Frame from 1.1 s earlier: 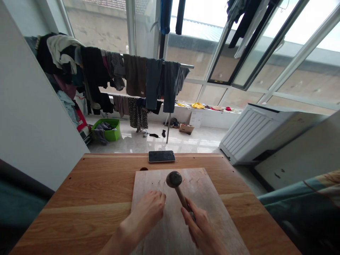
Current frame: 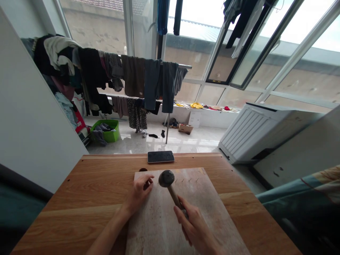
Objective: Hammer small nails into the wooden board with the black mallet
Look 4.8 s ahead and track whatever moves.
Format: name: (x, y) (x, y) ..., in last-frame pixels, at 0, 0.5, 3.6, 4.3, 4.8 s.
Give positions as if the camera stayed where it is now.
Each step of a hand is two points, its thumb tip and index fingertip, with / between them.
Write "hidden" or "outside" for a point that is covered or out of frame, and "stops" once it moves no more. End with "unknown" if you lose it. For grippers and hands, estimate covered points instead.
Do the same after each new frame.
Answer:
black rubber mallet: (173, 192) (163, 193) (176, 212) (202, 210) (202, 210)
small metal nail: (150, 183) (148, 185) (140, 186) (137, 183) hidden
small metal nail: (162, 183) (162, 183) (162, 183) (162, 183) (150, 179)
right hand: (174, 205)/(170, 200) (162, 204)/(160, 199) (173, 236)/(163, 226) (196, 190)/(185, 184) (179, 180)/(172, 178)

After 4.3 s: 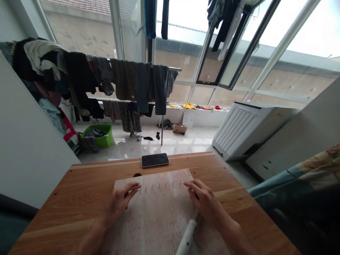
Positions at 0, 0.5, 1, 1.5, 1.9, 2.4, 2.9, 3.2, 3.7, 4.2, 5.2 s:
black rubber mallet: (196, 215) (196, 215) (196, 215) (196, 215) (196, 215) (196, 215) (196, 215) (196, 215) (196, 215) (196, 215) (212, 214)
pale wooden board: (158, 217) (158, 217) (158, 217) (158, 217) (158, 217) (158, 217) (124, 244) outside (93, 253) (166, 231) (162, 222)
small metal nail: (166, 185) (166, 185) (166, 185) (153, 188) hidden hidden hidden hidden hidden hidden hidden
small metal nail: (159, 186) (159, 186) (152, 183) hidden hidden hidden hidden hidden hidden hidden hidden
small metal nail: (152, 187) (144, 186) hidden hidden hidden hidden hidden hidden hidden hidden hidden
left hand: (137, 188)/(140, 184) (145, 188)/(149, 185) (155, 185)/(159, 183) (152, 189)/(156, 186) (142, 201)/(146, 189) outside/(125, 252) outside/(89, 253) outside outside (142, 240)/(144, 215) (157, 222)/(162, 220)
right hand: (191, 191)/(181, 186) (174, 183)/(167, 181) (165, 183)/(161, 186) (160, 184)/(157, 188) (161, 197)/(154, 196) (208, 222)/(200, 216) (176, 242)/(173, 231) outside (160, 252)/(154, 247) unknown

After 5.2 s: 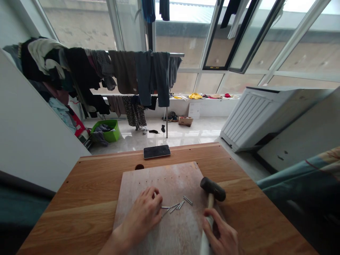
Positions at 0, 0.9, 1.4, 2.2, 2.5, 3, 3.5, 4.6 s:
black rubber mallet: (210, 203) (208, 199) (209, 198) (208, 197) (208, 197) (209, 198) (208, 196) (201, 190)
small metal nail: hidden hidden (178, 184) (186, 173) stops
left hand: (157, 208)/(162, 207) (168, 189)/(173, 191) (177, 184)/(182, 185) (186, 173)/(190, 171) (186, 173)/(190, 171) (185, 175)/(191, 175) (186, 175)/(191, 171) (185, 176)/(193, 168)
right hand: (204, 217)/(202, 214) (210, 216)/(207, 203) (209, 207)/(205, 199) (207, 207)/(203, 203) (206, 207)/(204, 204) (206, 208)/(204, 203) (205, 204)/(203, 199) (199, 199)/(198, 192)

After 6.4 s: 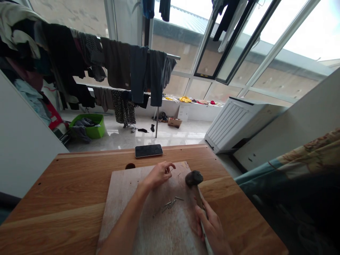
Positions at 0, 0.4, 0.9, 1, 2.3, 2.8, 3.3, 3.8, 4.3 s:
left hand: (169, 174)/(175, 170) (170, 174)/(175, 174) (169, 176)/(174, 176) (169, 177)/(174, 175) (173, 192)/(173, 186) (175, 199)/(177, 195) (166, 193)/(165, 189) (159, 181)/(160, 180) (159, 180)/(162, 180)
right hand: (195, 204)/(194, 196) (195, 205)/(194, 196) (195, 204)/(193, 196) (195, 204)/(192, 196) (195, 208)/(191, 200) (198, 213)/(197, 203) (197, 213)/(194, 204) stops

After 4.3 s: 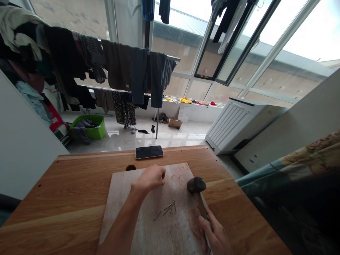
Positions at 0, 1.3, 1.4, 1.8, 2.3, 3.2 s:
black rubber mallet: (201, 204) (201, 204) (201, 204) (201, 204) (200, 204) (178, 193)
right hand: (199, 214)/(196, 206) (199, 214)/(197, 206) (199, 214)/(197, 205) (199, 214)/(196, 206) (198, 214)/(197, 207) (177, 201)/(174, 197)

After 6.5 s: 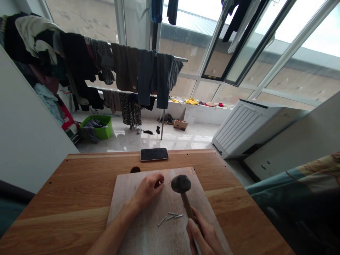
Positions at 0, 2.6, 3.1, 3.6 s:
left hand: (161, 184)/(163, 184) (156, 187)/(162, 181) (155, 184)/(157, 184) (155, 185)/(156, 186)

